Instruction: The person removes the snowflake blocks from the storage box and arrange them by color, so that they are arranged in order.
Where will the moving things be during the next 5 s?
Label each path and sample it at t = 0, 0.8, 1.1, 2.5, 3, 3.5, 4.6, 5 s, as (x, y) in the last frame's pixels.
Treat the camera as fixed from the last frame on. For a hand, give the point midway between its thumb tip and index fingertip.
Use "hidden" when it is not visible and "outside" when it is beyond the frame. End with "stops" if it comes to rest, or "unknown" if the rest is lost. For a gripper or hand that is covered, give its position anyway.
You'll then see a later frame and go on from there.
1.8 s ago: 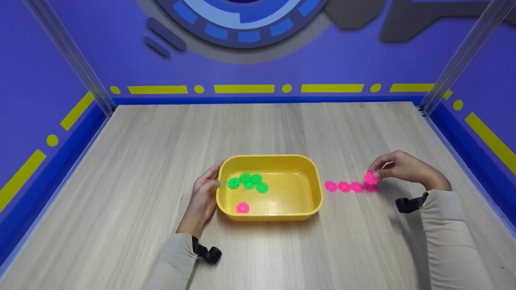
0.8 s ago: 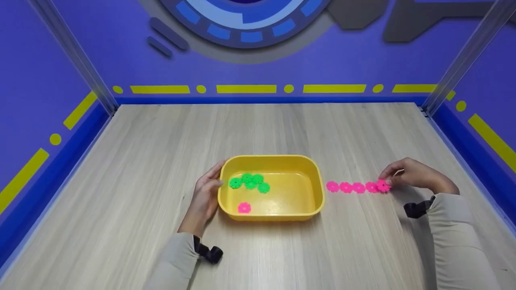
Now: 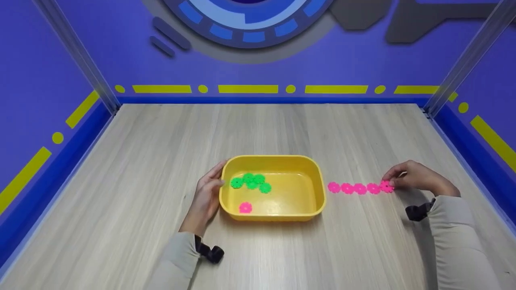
right hand: (388, 186) (387, 186) (385, 183) (338, 166) (312, 167) (288, 173) (257, 194) (251, 203)

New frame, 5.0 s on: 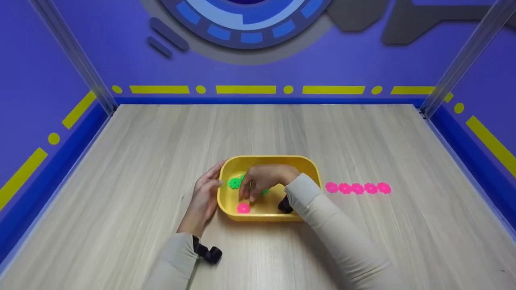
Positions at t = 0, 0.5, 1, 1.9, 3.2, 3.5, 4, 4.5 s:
pink snowflake block: (244, 208) (244, 208) (243, 208) (250, 202) (262, 188) (270, 185) (283, 180) (297, 175)
right hand: (249, 203) (245, 209) (247, 209) (252, 200) (265, 186) (271, 184) (286, 179) (301, 174)

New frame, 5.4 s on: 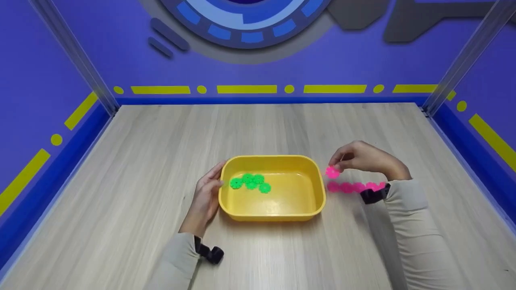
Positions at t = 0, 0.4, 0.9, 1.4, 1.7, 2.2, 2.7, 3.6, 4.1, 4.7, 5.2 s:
pink snowflake block: (332, 172) (350, 173) (370, 178) (383, 182) (388, 184) (396, 184) (400, 185) stops
right hand: (336, 171) (354, 171) (374, 176) (386, 180) (390, 181) (397, 182) (402, 184) (404, 185) (402, 186) (398, 181) (381, 171)

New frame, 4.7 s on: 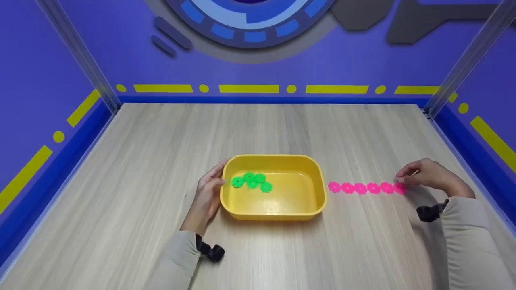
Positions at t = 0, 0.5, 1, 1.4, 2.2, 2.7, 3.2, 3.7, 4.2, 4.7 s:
right hand: (399, 182) (383, 172) (355, 168) (339, 165) (303, 168) (287, 172) (277, 179) (271, 184) (269, 188) (269, 190)

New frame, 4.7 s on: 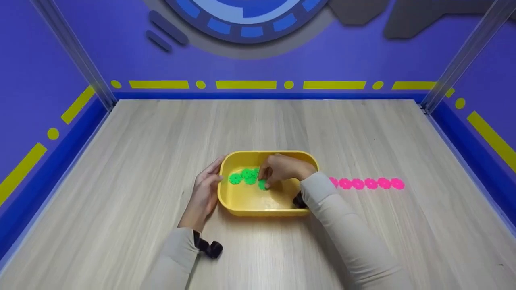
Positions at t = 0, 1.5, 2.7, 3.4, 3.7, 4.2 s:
green snowflake block: (264, 184) (263, 187) (268, 181) (278, 175) (283, 171) (298, 165)
right hand: (267, 186) (268, 189) (273, 179) (282, 174) (287, 170) (303, 165)

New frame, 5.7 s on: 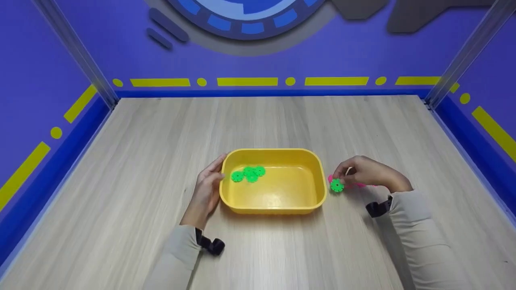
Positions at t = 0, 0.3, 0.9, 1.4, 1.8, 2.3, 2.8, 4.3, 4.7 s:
right hand: (341, 184) (341, 188) (340, 191) (341, 191) (339, 184) (332, 171) (315, 161) (267, 168) (265, 173)

